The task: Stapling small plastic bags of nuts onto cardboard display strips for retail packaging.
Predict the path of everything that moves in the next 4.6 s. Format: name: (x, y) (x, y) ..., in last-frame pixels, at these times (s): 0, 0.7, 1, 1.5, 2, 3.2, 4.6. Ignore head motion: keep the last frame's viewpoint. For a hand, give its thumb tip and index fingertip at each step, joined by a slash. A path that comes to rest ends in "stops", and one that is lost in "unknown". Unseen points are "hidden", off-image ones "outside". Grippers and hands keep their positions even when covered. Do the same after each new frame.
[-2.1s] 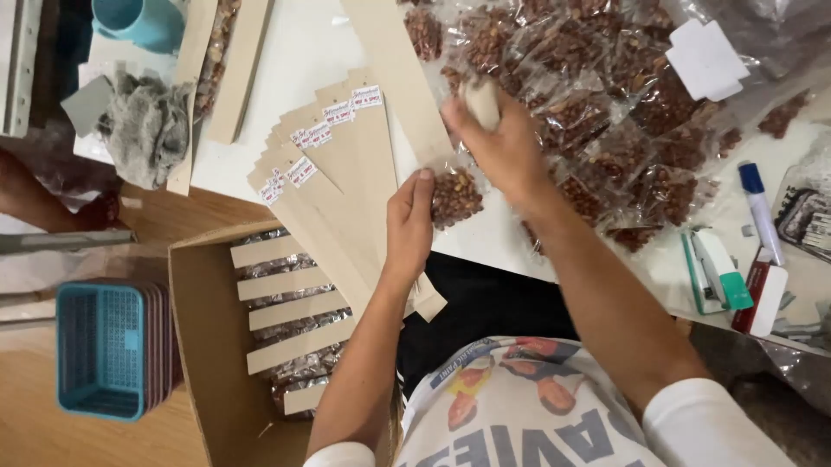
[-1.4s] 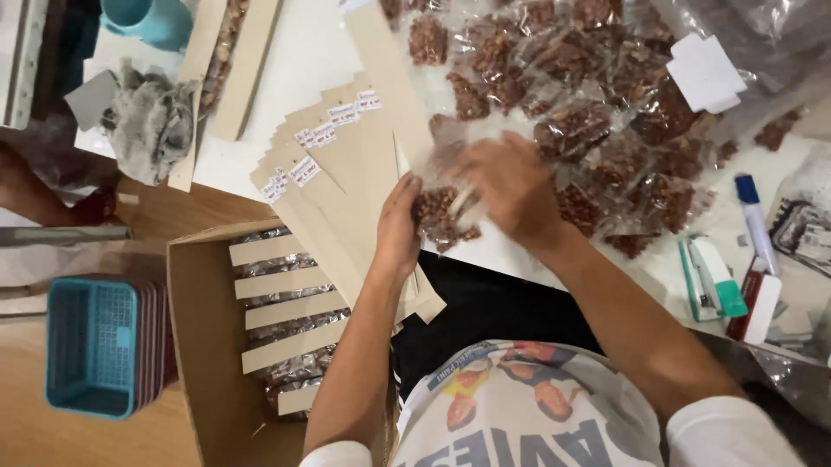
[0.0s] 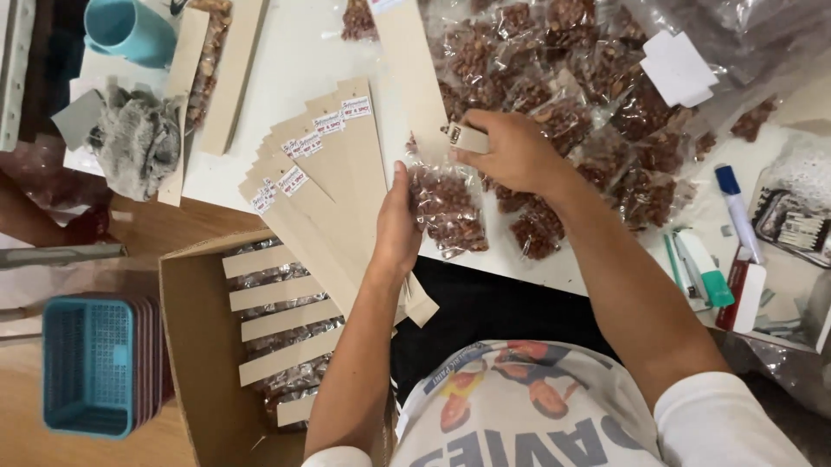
beige stapler: (467, 137) (411, 87) (500, 77) (492, 112) (460, 148) (539, 105) (415, 229)
labelled cardboard display strip: (419, 110) (360, 124) (361, 142) (370, 139) (396, 129) (395, 143) (389, 161)
small clear bag of nuts: (444, 191) (426, 198) (423, 215) (427, 216) hidden hidden hidden
small clear bag of nuts: hidden hidden (461, 69) (484, 55) (434, 200) (431, 205) hidden
small clear bag of nuts: hidden hidden hidden hidden hidden (474, 137) (388, 181)
left hand: (399, 164)/(434, 162) (395, 178)/(406, 195) (382, 187)/(379, 179) (379, 182)/(384, 174) (399, 178)/(411, 172) (397, 176)/(394, 168) (358, 168)/(392, 157)
right hand: (449, 157)/(460, 146) (391, 91)/(405, 68) (487, 87)/(488, 64) (504, 82)/(505, 77) (435, 167)/(445, 154) (491, 116)/(497, 122) (384, 201)/(396, 197)

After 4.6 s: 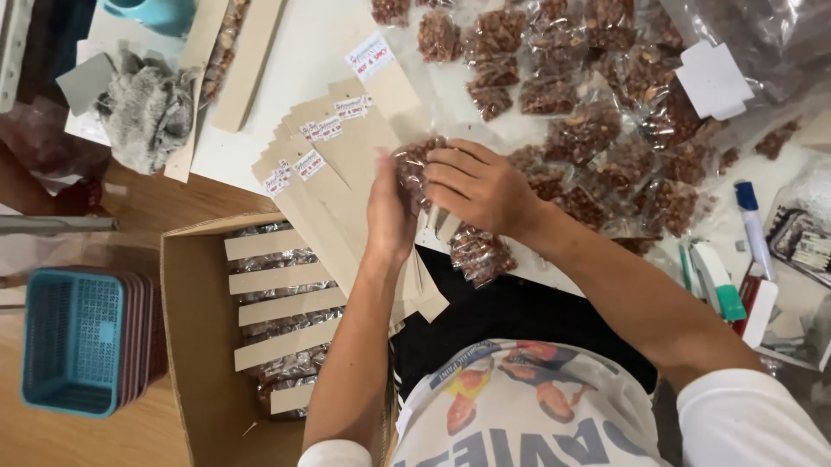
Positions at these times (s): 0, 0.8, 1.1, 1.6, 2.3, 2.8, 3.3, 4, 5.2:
beige stapler: (445, 221) (565, 111) (556, 242) (553, 224) (591, 136) (625, 63) (598, 88) (520, 79) (544, 35)
labelled cardboard display strip: (418, 149) (465, 137) (438, 154) (442, 155) (433, 161) (458, 162) (469, 154) (486, 173) (483, 171)
small clear bag of nuts: (418, 169) (493, 178) (441, 133) (451, 138) (450, 157) (467, 162) (478, 163) hidden hidden
small clear bag of nuts: hidden hidden hidden hidden hidden hidden (554, 106) (503, 160) (497, 148)
left hand: (386, 153)/(420, 145) (475, 171)/(489, 174) (419, 124)/(429, 128) (430, 129)/(437, 134) (432, 149)/(433, 141) (440, 139)/(432, 133) (455, 138)/(451, 127) (490, 155)/(499, 149) (477, 131)/(500, 123)
right hand: (416, 189)/(428, 186) (540, 88)/(530, 95) (549, 231)/(531, 240) (533, 223)/(522, 230) (572, 150)/(593, 119) (604, 68)/(629, 59) (540, 93)/(549, 130) (549, 11)/(513, 72) (527, 8)/(486, 45)

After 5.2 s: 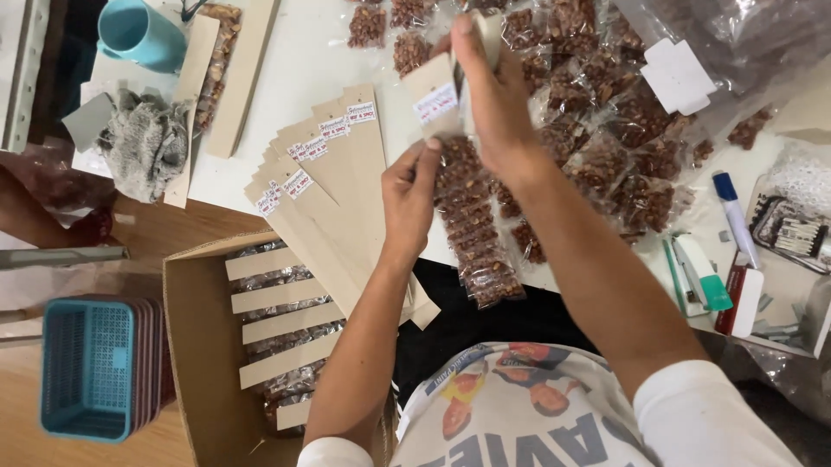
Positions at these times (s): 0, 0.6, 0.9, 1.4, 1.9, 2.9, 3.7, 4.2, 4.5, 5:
beige stapler: (483, 52) (470, 171) (462, 177) (477, 169) (373, 93) (523, 11) (487, 173) (576, 156) (510, 166) (518, 122)
labelled cardboard display strip: (461, 179) (311, 280) (123, 449) (306, 352) stops
labelled cardboard display strip: hidden hidden hidden hidden hidden (381, 149) (389, 166) (354, 94) (427, 67) (423, 66)
fanned stack of cardboard strips: (338, 205) (338, 205) (338, 205) (338, 205) (354, 203) (379, 138) (389, 174) (379, 162) stops
heap of small nut bags: (584, 117) (584, 117) (584, 117) (584, 117) (546, 91) (532, 59) (571, 99) stops
small clear bag of nuts: hidden hidden hidden hidden hidden hidden (486, 133) (496, 159) (470, 205) (470, 188)
left hand: (434, 144)/(458, 134) (279, 282)/(279, 298) outside (332, 367)/(325, 351) (394, 233)/(332, 214) (412, 161)/(366, 140) (419, 238)/(381, 226) (396, 203)/(405, 197) (417, 165)/(466, 159) (456, 163)/(463, 146)
right hand: (461, 30)/(435, 64) (460, 173)/(463, 155) (473, 181)/(459, 161) (486, 166)/(474, 154) (387, 106)/(370, 69) (509, 32)/outside (510, 153)/(505, 147) (524, 178)/(532, 181) (493, 166)/(493, 158) (481, 138)/(483, 111)

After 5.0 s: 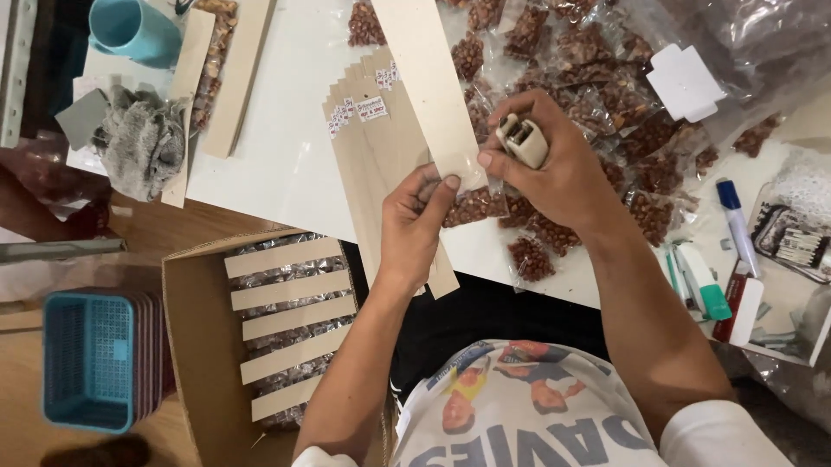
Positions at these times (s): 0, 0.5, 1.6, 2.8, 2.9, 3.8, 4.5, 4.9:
beige stapler: (523, 140) (476, 127) (464, 225) (470, 169) (469, 165) (519, 177) (480, 157) (477, 149)
labelled cardboard display strip: (426, 78) (419, 65) (404, 96) (387, 109) (397, 110) (414, 128) (425, 117) (440, 114)
small clear bag of nuts: (473, 204) (455, 191) (437, 210) (448, 233) (450, 237) (457, 243) (471, 249) (472, 243)
small clear bag of nuts: hidden hidden hidden (443, 206) (444, 214) (453, 220) hidden hidden
left hand: (458, 177)/(466, 159) (439, 183)/(424, 173) (418, 184)/(435, 193) (410, 188)/(437, 188) (395, 184)/(438, 200) (436, 195)/(428, 186) (451, 193)/(464, 197) (456, 204)/(464, 227)
right hand: (484, 156)/(487, 127) (482, 77)/(470, 129) (446, 206)/(448, 204) (448, 179)/(458, 169) (443, 178)/(457, 169) (537, 175)/(527, 158) (460, 173)/(470, 153) (482, 110)/(471, 101)

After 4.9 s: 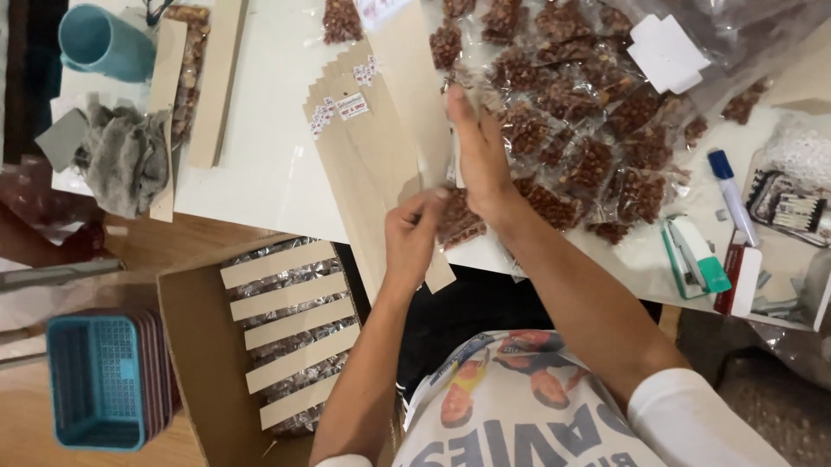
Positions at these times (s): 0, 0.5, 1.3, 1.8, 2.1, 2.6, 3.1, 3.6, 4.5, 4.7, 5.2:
beige stapler: (458, 136) (523, 176) (486, 146) (463, 110) (466, 130) (529, 98) (456, 104) (445, 127) (492, 149) (494, 143) (490, 118)
labelled cardboard display strip: (418, 104) (391, 120) (416, 113) (411, 116) (442, 116) (397, 120) (407, 124) (427, 121) (374, 144) stops
small clear bag of nuts: (462, 232) (466, 243) (464, 246) (465, 243) (470, 241) (470, 250) (468, 257) (476, 246) (474, 255) stops
small clear bag of nuts: hidden hidden (495, 195) (451, 197) (461, 197) (443, 195) hidden hidden hidden hidden hidden
small clear bag of nuts: hidden hidden hidden hidden hidden (507, 140) (445, 192) (459, 204) (430, 202) stops
left hand: (442, 194)/(452, 217) (417, 178)/(413, 176) (420, 175)/(424, 166) (430, 179)/(432, 211) (444, 184)/(459, 180) (411, 175)/(407, 167) (416, 173)/(431, 196) (442, 189)/(449, 208) (399, 184)/(406, 196) (397, 184)/(409, 191) (389, 182)/(396, 170)
right hand: (457, 94)/(449, 87) (524, 178)/(524, 155) (467, 175)/(472, 151) (437, 91)/(436, 126) (471, 76)/(425, 81) (484, 133)/(485, 129) (423, 114)/(438, 120) (436, 71)/(415, 126) (509, 144)/(498, 131) (507, 152)/(497, 129) (472, 135)/(475, 117)

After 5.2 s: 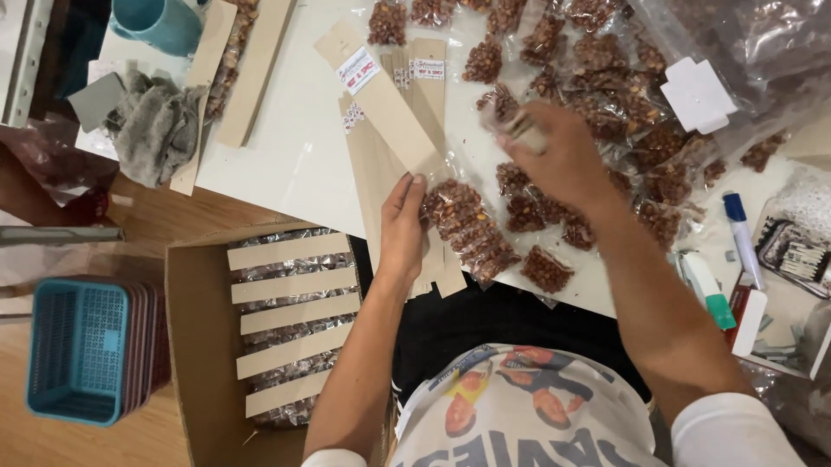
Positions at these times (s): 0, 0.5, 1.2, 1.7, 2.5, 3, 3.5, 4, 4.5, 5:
beige stapler: (525, 132) (476, 146) (500, 137) (493, 133) (614, 157) (515, 99) (536, 98) (536, 233) (534, 227) (546, 249)
labelled cardboard display strip: (409, 145) (438, 132) (448, 137) (463, 143) (460, 138) (469, 145) (485, 152) (371, 133) (418, 172) (418, 175)
small clear bag of nuts: (496, 266) (493, 267) (496, 269) (503, 268) (502, 278) (502, 281) (504, 274) (472, 244) (511, 283) (506, 291)
small clear bag of nuts: (504, 123) (469, 193) (471, 197) (484, 206) (477, 191) hidden hidden hidden hidden hidden
small clear bag of nuts: hidden hidden hidden hidden (581, 209) (483, 178) (493, 191) (417, 181) (416, 155) (416, 157)
left hand: (418, 182)/(424, 172) (450, 173)/(451, 154) (449, 172)/(465, 189) (464, 178)/(454, 215) (450, 166)/(450, 155) (462, 161)/(456, 196) (472, 180)/(481, 178) (379, 174)/(399, 184) (383, 141)/(402, 156) (388, 142)/(403, 158)
right hand: (506, 146)/(511, 130) (455, 165)/(465, 141) (481, 153)/(484, 116) (502, 69)/(486, 118) (541, 192)/(549, 178) (478, 109)/(492, 105) (519, 84)/(487, 104) (536, 217)/(536, 207) (526, 217)/(513, 232) (512, 280)/(506, 244)

